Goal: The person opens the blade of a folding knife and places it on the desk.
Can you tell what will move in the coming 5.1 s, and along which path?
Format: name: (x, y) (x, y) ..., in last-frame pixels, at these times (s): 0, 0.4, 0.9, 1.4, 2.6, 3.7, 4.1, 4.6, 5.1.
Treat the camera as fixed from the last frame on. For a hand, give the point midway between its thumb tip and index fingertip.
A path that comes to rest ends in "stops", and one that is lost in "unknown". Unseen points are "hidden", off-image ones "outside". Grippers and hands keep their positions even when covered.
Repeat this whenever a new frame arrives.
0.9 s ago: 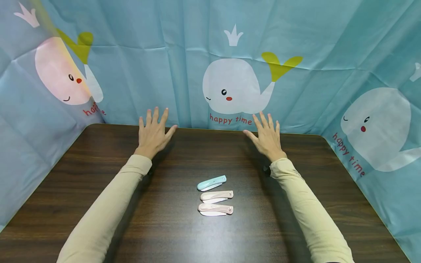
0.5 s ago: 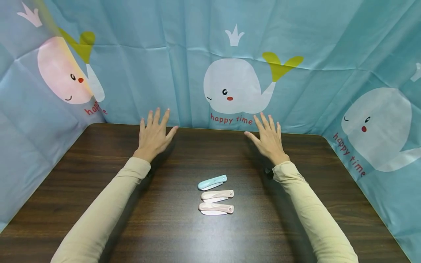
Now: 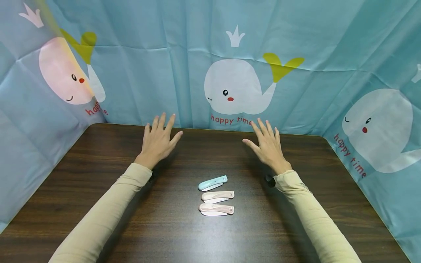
light blue folding knife: (214, 183) (214, 183) (214, 183) (214, 183) (214, 183) (215, 183) (216, 183) (217, 178) (219, 173)
left hand: (173, 123) (177, 129) (183, 135) (190, 141) (200, 163) (204, 186) (204, 187) (204, 185) (206, 181)
right hand: (244, 131) (242, 135) (239, 141) (234, 149) (223, 169) (221, 181) (222, 182) (222, 177) (225, 168)

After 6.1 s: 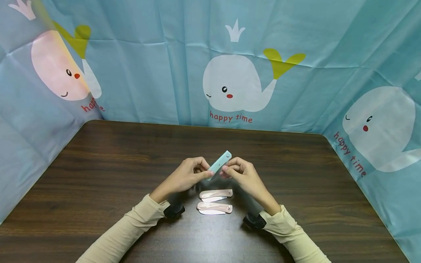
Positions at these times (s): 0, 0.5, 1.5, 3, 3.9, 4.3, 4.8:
left hand: (208, 175) (210, 176) (209, 176) (205, 172) (209, 170) (209, 169) (207, 166)
right hand: (219, 170) (220, 171) (218, 172) (222, 169) (219, 171) (222, 171) (229, 168)

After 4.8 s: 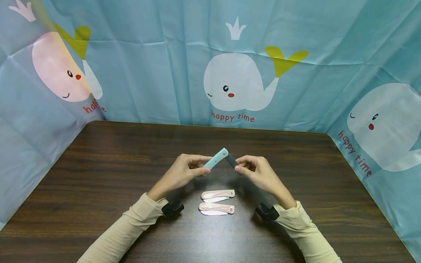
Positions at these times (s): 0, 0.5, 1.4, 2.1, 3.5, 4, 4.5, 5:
light blue folding knife: (217, 159) (216, 161) (216, 169) (216, 167) (215, 163) (215, 158) stops
left hand: (208, 167) (207, 169) (204, 172) (204, 169) (198, 168) (197, 163) stops
right hand: (231, 169) (236, 165) (237, 165) (237, 163) (238, 161) (233, 154) stops

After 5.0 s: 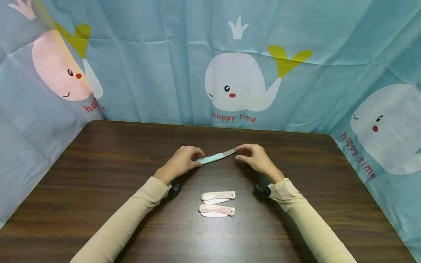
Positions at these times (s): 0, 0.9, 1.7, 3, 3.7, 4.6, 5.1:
pale pink folding knife: (218, 197) (218, 197) (220, 196) (223, 176) (227, 169) stops
left hand: (199, 162) (205, 181) (206, 197) (210, 183) (214, 177) (216, 180) (213, 177)
right hand: (232, 154) (227, 180) (225, 197) (229, 173) (227, 172) (227, 175) (230, 176)

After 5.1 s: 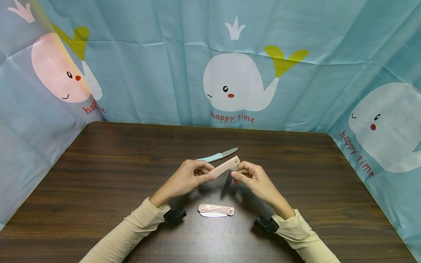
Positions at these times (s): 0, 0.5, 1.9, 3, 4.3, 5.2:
left hand: (212, 176) (208, 176) (204, 173) (204, 177) stops
right hand: (229, 176) (233, 175) (239, 171) stops

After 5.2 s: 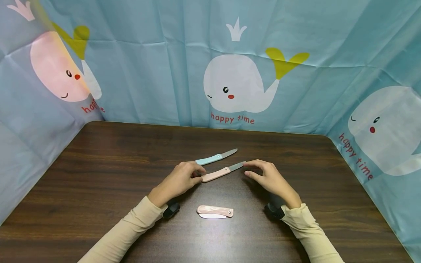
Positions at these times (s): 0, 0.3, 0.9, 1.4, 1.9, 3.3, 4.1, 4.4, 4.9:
pale pink folding knife: (216, 212) (216, 212) (216, 212) (216, 212) (216, 212) (223, 184) (220, 187) (221, 190) (223, 194)
left hand: (200, 178) (202, 181) (202, 196) (203, 209) (200, 214) (209, 184) (208, 186) (211, 191) (212, 192)
right hand: (240, 170) (238, 173) (229, 192) (222, 209) (221, 216) (228, 188) (222, 186) (220, 189) (218, 191)

